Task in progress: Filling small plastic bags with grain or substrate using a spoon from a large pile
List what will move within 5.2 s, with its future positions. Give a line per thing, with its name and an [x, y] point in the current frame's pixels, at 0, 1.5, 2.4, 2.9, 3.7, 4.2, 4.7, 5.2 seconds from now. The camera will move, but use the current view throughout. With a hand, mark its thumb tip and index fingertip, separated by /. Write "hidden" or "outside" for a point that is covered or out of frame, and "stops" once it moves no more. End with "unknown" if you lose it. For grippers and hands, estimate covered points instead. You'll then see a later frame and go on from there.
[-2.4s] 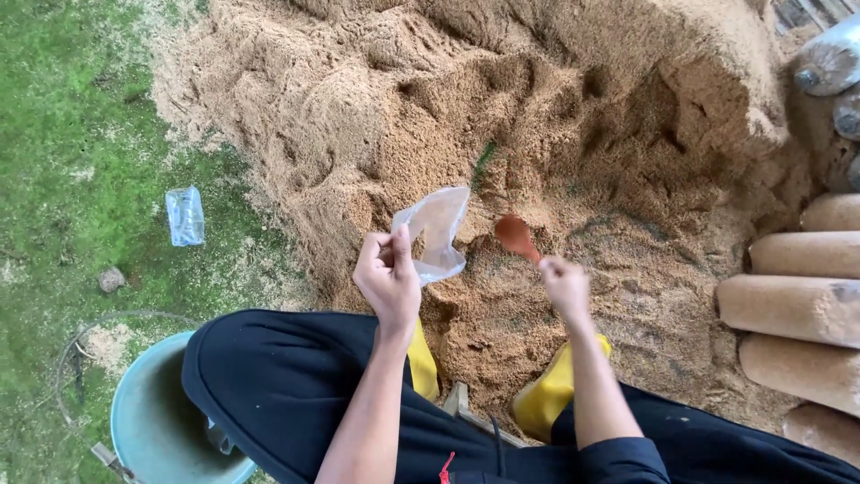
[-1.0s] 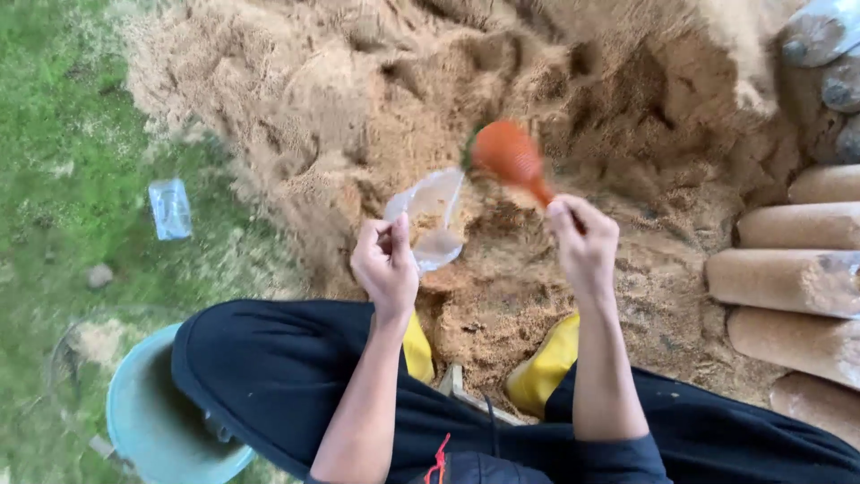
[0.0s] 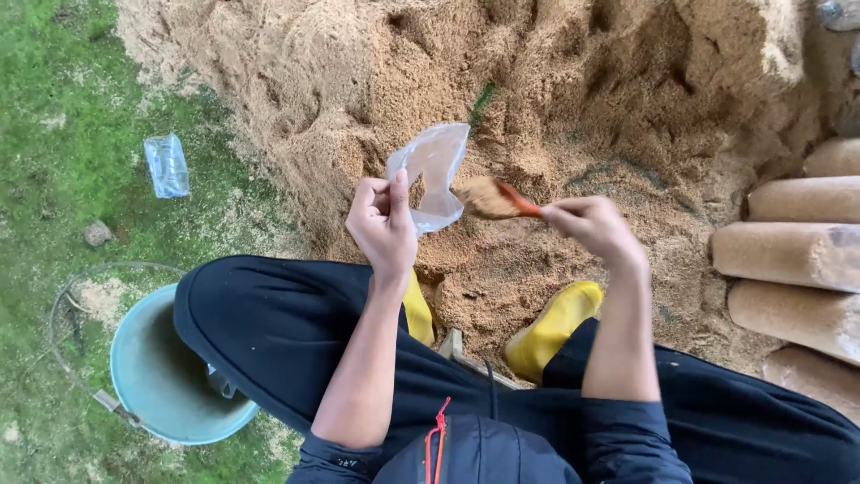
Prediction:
clear plastic bag: [430, 176] [459, 201] [452, 214] [489, 219] [512, 151] [519, 149] [532, 154] [532, 154]
orange plastic spoon: [508, 202] [531, 193] [497, 265] [566, 226] [649, 146] [491, 233] [468, 234] [459, 220]
left hand: [400, 172]/[404, 197] [436, 191]/[419, 208] [415, 179]/[414, 202] [473, 190]/[476, 200] [486, 154]/[484, 172] [493, 158]/[461, 156] [493, 170]/[522, 129] [417, 162]/[416, 139]
right hand: [545, 215]/[544, 216] [543, 227]/[539, 217] [532, 273]/[526, 266] [634, 246]/[613, 226] [690, 203]/[693, 176] [525, 251]/[518, 248] [475, 241]/[469, 235] [488, 242]/[483, 237]

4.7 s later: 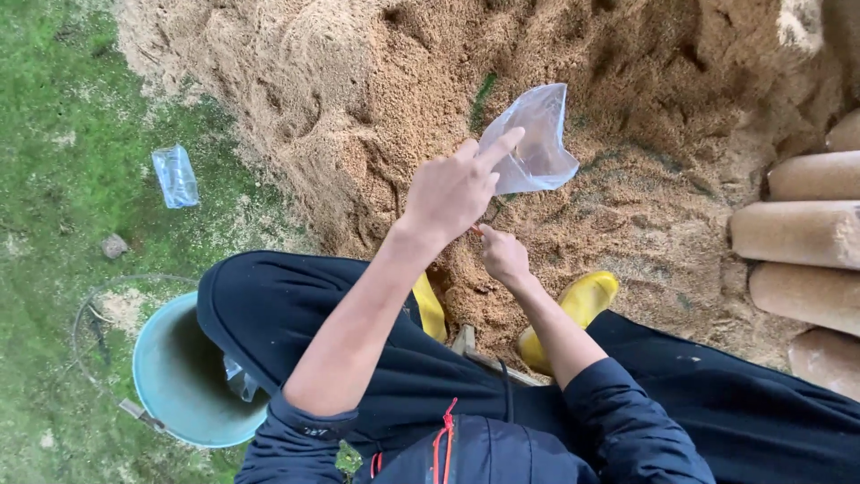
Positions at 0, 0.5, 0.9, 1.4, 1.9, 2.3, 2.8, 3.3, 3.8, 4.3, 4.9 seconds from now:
clear plastic bag: [532, 141] [532, 141] [532, 141] [520, 158] [512, 154] [521, 148] [509, 156] [501, 163] [505, 166] [514, 156] [513, 172]
orange plastic spoon: [476, 230] [465, 218] [518, 214] [579, 172] [673, 119] [493, 242] [521, 235] [575, 190] [594, 121] [493, 262] [549, 238]
left hand: [490, 168]/[518, 124] [408, 165]/[406, 141] [403, 171]/[411, 159] [493, 199]/[513, 170] [478, 187]/[494, 165] [489, 189]/[512, 164] [458, 179]/[481, 162] [469, 196]/[483, 181] [477, 195]/[477, 194] [484, 186]/[485, 184] [485, 195]/[490, 200]
right hand: [483, 237]/[477, 232] [495, 239]/[490, 234] [582, 228]/[555, 229] [627, 213]/[616, 198] [703, 180]/[689, 170] [509, 258]/[508, 250] [571, 246]/[566, 237] [635, 218]/[621, 212] [638, 169]/[622, 170] [515, 268]/[515, 265] [604, 237]/[599, 234]

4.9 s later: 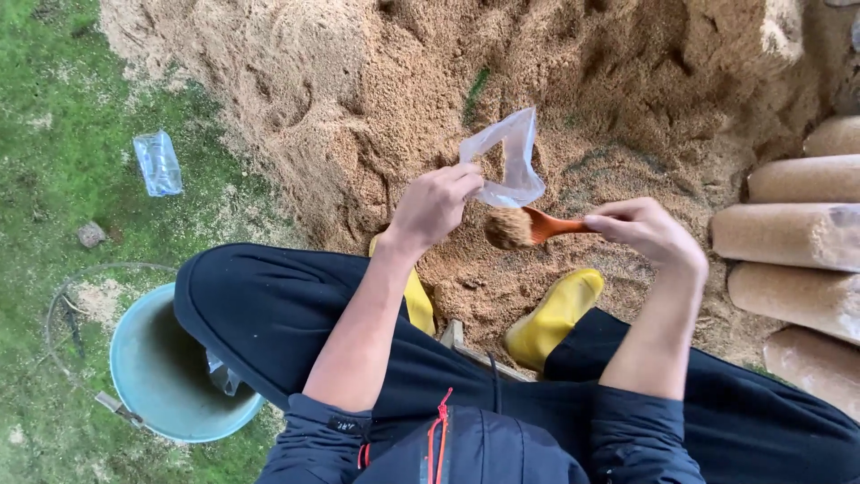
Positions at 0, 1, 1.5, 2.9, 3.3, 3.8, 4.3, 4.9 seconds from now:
clear plastic bag: [504, 159] [500, 157] [497, 149] [503, 159] [496, 159] [474, 158] [486, 162] [500, 167]
orange plastic spoon: [537, 226] [548, 149] [511, 217] [534, 140] [554, 219] [472, 243] [571, 220] [522, 158]
left hand: [477, 181]/[482, 187] [472, 180]/[481, 182] [473, 169]/[475, 172] [481, 184]/[482, 182] [489, 177]/[476, 178] [441, 167]/[457, 136] [450, 176]/[469, 136] [465, 185]/[477, 141]
right hand: [591, 225]/[586, 222] [596, 168]/[595, 161] [534, 237]/[539, 239] [591, 168]/[585, 159] [589, 231]/[595, 230] [493, 249]/[494, 245] [636, 227]/[624, 218] [570, 174]/[571, 165]

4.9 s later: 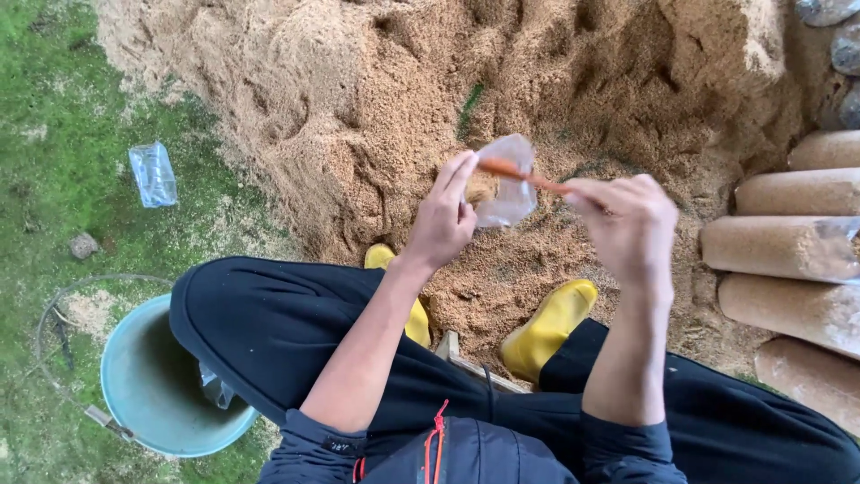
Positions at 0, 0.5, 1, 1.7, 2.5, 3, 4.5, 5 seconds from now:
orange plastic spoon: [521, 175] [519, 246] [452, 253] [546, 219] [579, 160] [506, 254] [549, 229] [570, 151]
left hand: [464, 199]/[476, 155] [464, 173]/[482, 155] [454, 172]/[459, 166] [472, 184]/[442, 209] [471, 192]/[453, 212] [455, 165]/[435, 206] [469, 184]/[447, 214] [479, 199]/[453, 215]
right hand: [569, 192]/[570, 183] [556, 253]/[557, 251] [472, 260]/[468, 255] [621, 221]/[611, 211] [642, 193]/[642, 183] [541, 251]/[543, 255] [627, 231]/[611, 228] [632, 182]/[630, 175]

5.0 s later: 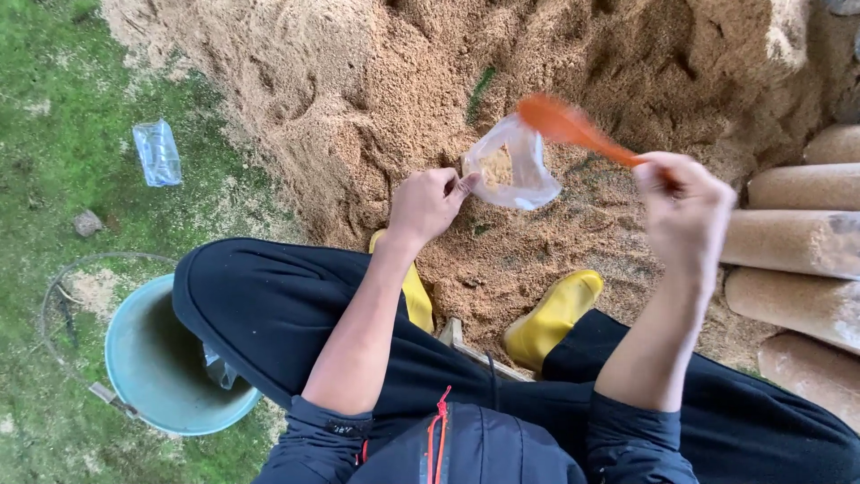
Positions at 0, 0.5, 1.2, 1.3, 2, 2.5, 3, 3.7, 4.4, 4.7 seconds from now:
clear plastic bag: [509, 164] [509, 164] [509, 164] [510, 165] [512, 166] [511, 168] [448, 203] [463, 196] stops
orange plastic spoon: [575, 130] [506, 243] [522, 239] [527, 240] [596, 106] [553, 132] [510, 181] [538, 150] [526, 171] [494, 193]
left hand: [481, 180]/[455, 197] [483, 174]/[456, 204] [477, 169]/[449, 200] [478, 170]/[450, 200] [467, 168]/[442, 201] [488, 201]/[472, 224] [426, 225]/[413, 232] [456, 183]/[441, 175] [441, 179]/[435, 176] [439, 181]/[433, 177]
right hand: [638, 163]/[637, 155] [540, 248]/[542, 246] [571, 232]/[564, 233] [582, 231]/[575, 239] [651, 151]/[646, 151] [593, 167]/[586, 164] [517, 218]/[514, 207] [583, 170]/[575, 176] [546, 206]/[533, 208] [517, 210]/[506, 208]

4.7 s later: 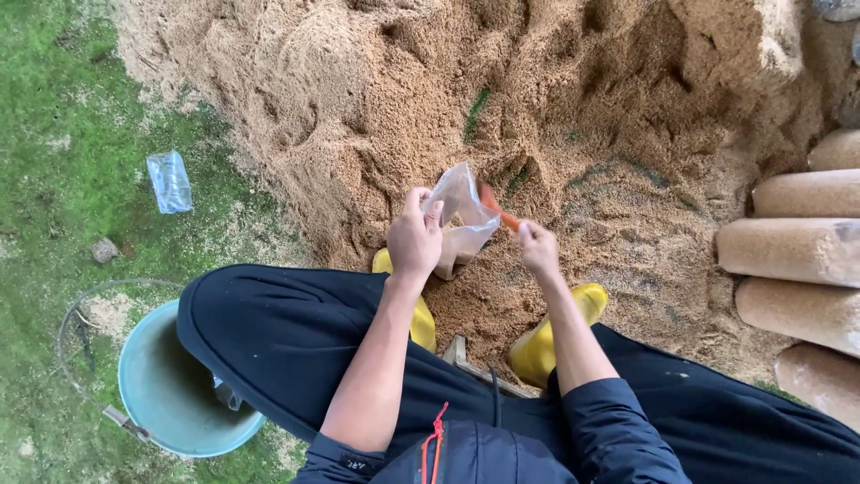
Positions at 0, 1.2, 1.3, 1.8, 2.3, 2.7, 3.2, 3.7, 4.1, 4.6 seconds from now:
orange plastic spoon: [497, 208] [542, 194] [522, 191] [504, 184] [508, 188] [559, 158] [493, 183] [503, 186] [534, 144] [492, 203]
left hand: [441, 201]/[435, 197] [439, 223]/[445, 208] [440, 224]/[446, 208] [439, 225]/[448, 226] [441, 224]/[442, 207] [441, 222]/[446, 212] [440, 226]/[440, 213] [438, 224]/[437, 209] [462, 235]/[469, 214] [443, 238]/[449, 241]
right hand: [520, 225]/[509, 223] [552, 227]/[550, 220] [529, 224]/[529, 216] [544, 212]/[534, 204] [575, 194]/[568, 186] [576, 197]/[566, 202] [526, 200]/[518, 197] [571, 197]/[563, 188] [567, 178]/[556, 181] [510, 214]/[503, 210]

